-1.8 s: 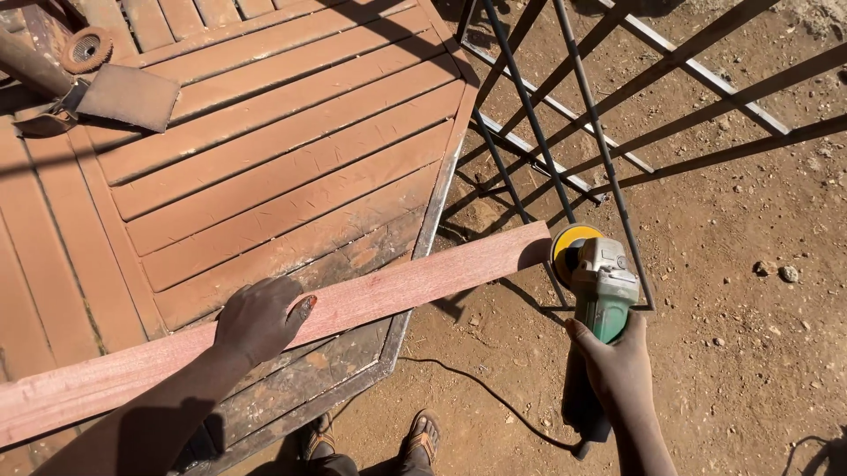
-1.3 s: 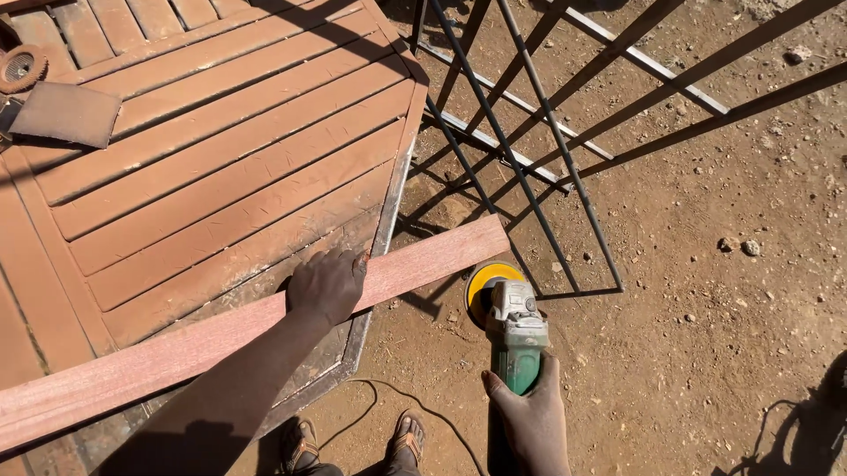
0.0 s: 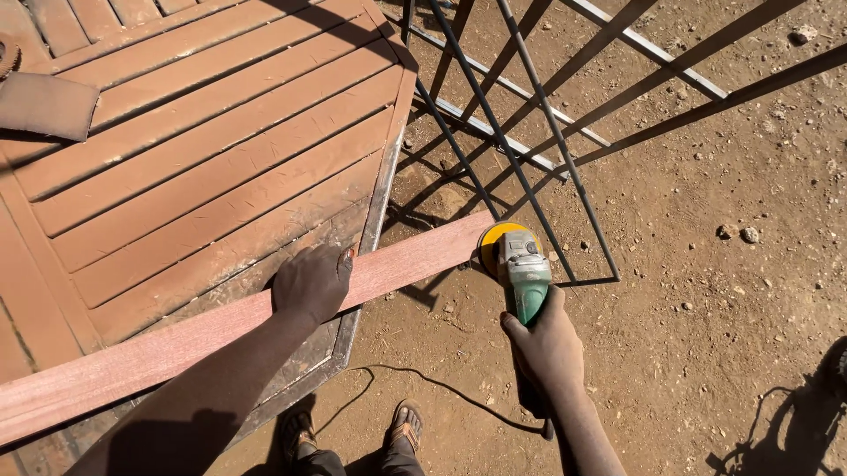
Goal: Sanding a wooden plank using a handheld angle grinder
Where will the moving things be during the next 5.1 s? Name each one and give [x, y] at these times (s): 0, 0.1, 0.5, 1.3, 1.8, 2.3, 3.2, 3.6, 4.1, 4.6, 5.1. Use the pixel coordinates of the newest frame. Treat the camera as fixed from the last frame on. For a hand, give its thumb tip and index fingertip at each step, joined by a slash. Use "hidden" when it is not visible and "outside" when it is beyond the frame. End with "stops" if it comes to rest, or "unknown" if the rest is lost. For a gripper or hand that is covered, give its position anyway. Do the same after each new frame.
green angle grinder with yellow disc: [527, 291] [556, 289] [459, 297] [458, 284] [564, 276] [496, 317] [208, 412] [343, 371] [80, 411] [443, 264] [245, 352]
long curved wooden plank: [245, 324] [244, 325] [244, 323] [240, 323] [228, 330] [177, 345] [71, 392] [35, 407] [22, 413] [84, 386] [35, 408]
left hand: [349, 255]/[341, 268] [350, 255]/[343, 264] [346, 256]/[341, 264] [350, 255]/[338, 269] [345, 256]/[337, 266] [329, 249]/[332, 255] [49, 443]/[7, 394] [25, 448]/outside [28, 451]/outside [32, 449]/outside outside
right hand: [506, 317]/[543, 302] [533, 301]/[571, 296] [451, 337]/[480, 308] [449, 325]/[480, 277] [535, 296]/[582, 279] [470, 357]/[517, 320] [201, 465]/[243, 406] [306, 392]/[377, 379] [84, 461]/[115, 398] [409, 292]/[479, 283] [217, 391]/[278, 351]

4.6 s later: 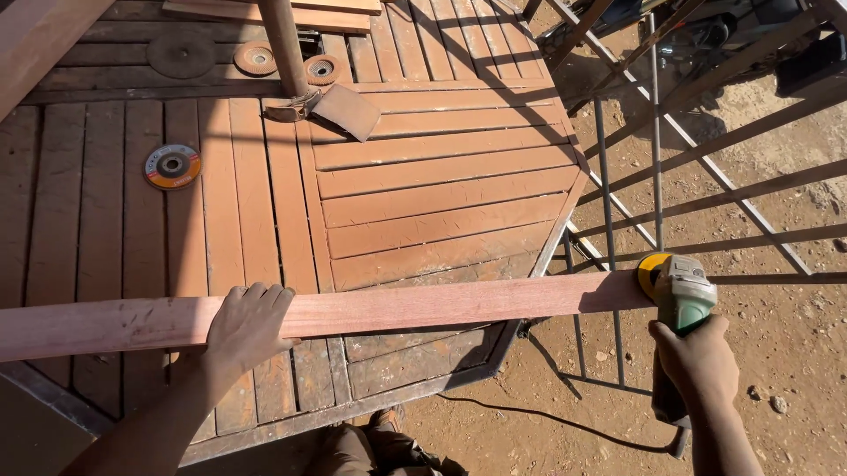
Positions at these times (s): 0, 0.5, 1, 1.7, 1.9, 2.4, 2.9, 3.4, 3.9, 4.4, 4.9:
green angle grinder with yellow disc: [683, 315] [527, 326] [271, 341] [298, 324] [202, 333] [308, 355] [108, 348] outside outside [38, 367] [102, 338]
long curved wooden plank: [347, 312] [320, 315] [196, 322] [214, 322] [220, 319] [228, 316] [157, 320] [149, 323] [145, 323] [149, 321] [232, 302]
left hand: [301, 345]/[288, 295] [258, 350]/[247, 298] [129, 356]/[95, 295] [104, 357]/[74, 303] [105, 356]/[79, 299] [109, 354]/[74, 300] [27, 360]/[1, 309] outside outside outside [91, 358]/[67, 315]
right hand: [655, 324]/[701, 335] [505, 345]/[544, 334] [242, 367]/[293, 347] [275, 341]/[317, 334] [180, 373]/[226, 344] [277, 387]/[321, 372] [65, 394]/[135, 373] outside outside outside/[54, 406] [69, 392]/[124, 362]

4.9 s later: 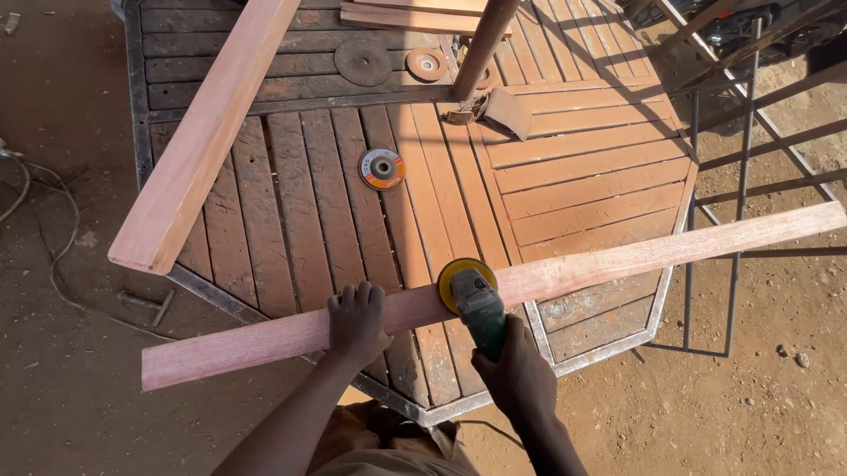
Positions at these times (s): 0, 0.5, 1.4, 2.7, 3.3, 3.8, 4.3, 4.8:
green angle grinder with yellow disc: [483, 315] [563, 317] [490, 330] [264, 369] [374, 348] [148, 383] [152, 403] [145, 397]
long curved wooden plank: [510, 284] [507, 286] [512, 284] [422, 307] [369, 316] [353, 325] [345, 329] [346, 323]
left hand: [387, 335]/[376, 301] [387, 335]/[376, 301] [344, 346]/[332, 304] [185, 386]/[173, 346] [143, 374]/[165, 356] [59, 376]/[155, 369] [60, 374]/[156, 365] [58, 378]/[147, 365]
right hand: [479, 355]/[504, 331] [545, 347]/[574, 340] [477, 371]/[506, 345] [256, 416]/[289, 373] [349, 374]/[398, 364] [154, 427]/[179, 380] [155, 453]/[183, 410] [142, 447]/[179, 402]

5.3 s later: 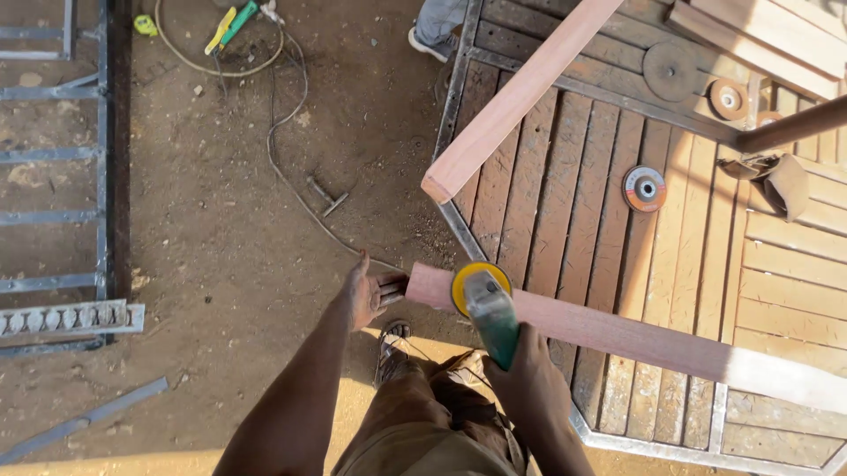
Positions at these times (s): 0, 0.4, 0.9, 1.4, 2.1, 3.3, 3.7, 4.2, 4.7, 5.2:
green angle grinder with yellow disc: [494, 319] [695, 399] [680, 399] [662, 407] [691, 426] [502, 324] [464, 348] [591, 350] [669, 351] [621, 343]
long curved wooden plank: [629, 338] [631, 334] [700, 323] [720, 302] [728, 297] [650, 305] [655, 302] [704, 299] [732, 296] [728, 295]
left hand: [359, 252]/[405, 277] [440, 269]/[431, 272] [444, 266]/[438, 294] [410, 265]/[406, 288] [414, 256]/[416, 294] [356, 277]/[399, 291] [357, 278]/[400, 290] [408, 268]/[409, 285] [409, 264]/[415, 294] [388, 273]/[391, 310]
right hand: [486, 359]/[516, 342] [654, 416]/[664, 436] [646, 419]/[662, 419] [638, 427]/[644, 428] [674, 450]/[652, 445] [489, 366]/[517, 358] [458, 394]/[489, 371] [568, 381]/[592, 377] [646, 377]/[669, 383] [619, 384]/[642, 371]

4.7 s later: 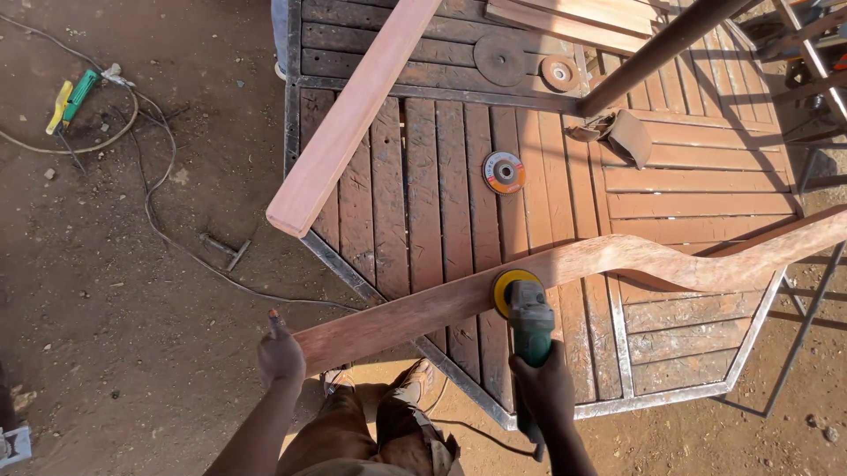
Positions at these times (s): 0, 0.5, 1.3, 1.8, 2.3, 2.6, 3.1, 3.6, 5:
green angle grinder with yellow disc: [531, 328] [485, 334] [555, 273] [643, 289] [701, 317] [719, 328] [684, 358] [733, 350] [718, 356]
long curved wooden plank: [582, 258] [591, 255] [559, 257] [559, 261] [589, 270] [603, 273] [605, 297] [597, 298] [594, 300]
left hand: [271, 311]/[294, 337] [256, 324]/[274, 360] [288, 293]/[266, 278] [446, 288]/[425, 268] [560, 294]/[569, 240] [574, 283]/[595, 253] [583, 280]/[573, 261] [547, 274]/[530, 277] [547, 274]/[530, 279]
right hand: [514, 360]/[539, 358] [488, 376]/[509, 355] [543, 306]/[565, 303] [627, 312]/[651, 312] [684, 338]/[705, 337] [702, 345]/[721, 348] [668, 379]/[689, 375] [714, 364]/[735, 367] [708, 384]/[727, 369]

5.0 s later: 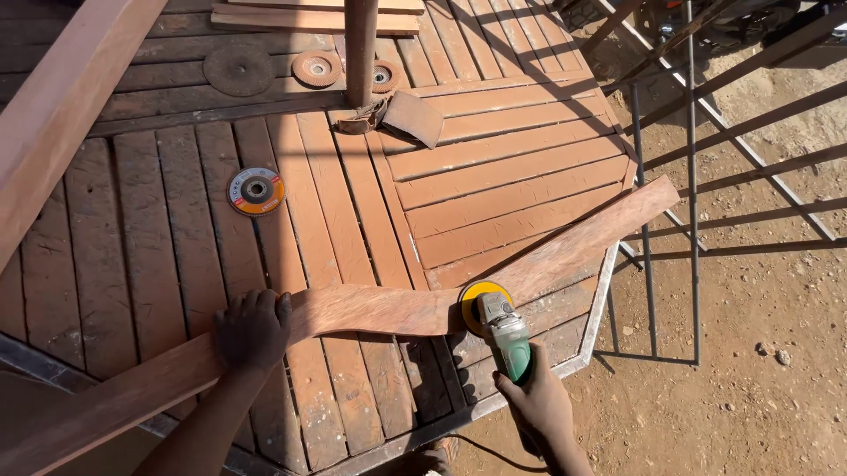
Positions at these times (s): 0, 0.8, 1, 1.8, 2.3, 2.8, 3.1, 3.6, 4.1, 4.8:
green angle grinder with yellow disc: [508, 338] [647, 274] [678, 266] [735, 256] [746, 253] [691, 260] [746, 224] [621, 264] [710, 241] [505, 338]
long curved wooden plank: [364, 309] [439, 310] [458, 307] [486, 315] [493, 314] [495, 312] [491, 315] [489, 314] [468, 321] [386, 321]
left hand: [285, 296]/[271, 307] [505, 309]/[476, 273] [541, 305]/[511, 267] [532, 328]/[516, 287] [530, 331]/[515, 286] [527, 334]/[510, 286] [525, 334]/[509, 287] [524, 331]/[511, 285] [543, 329]/[513, 285] [340, 367]/[317, 321]
right hand: [497, 376]/[524, 350] [637, 299]/[660, 290] [664, 285]/[688, 282] [720, 270]/[742, 267] [732, 266]/[750, 269] [698, 288]/[713, 270] [732, 234]/[754, 236] [631, 294]/[644, 272] [697, 252]/[720, 253] [514, 379]/[532, 351]

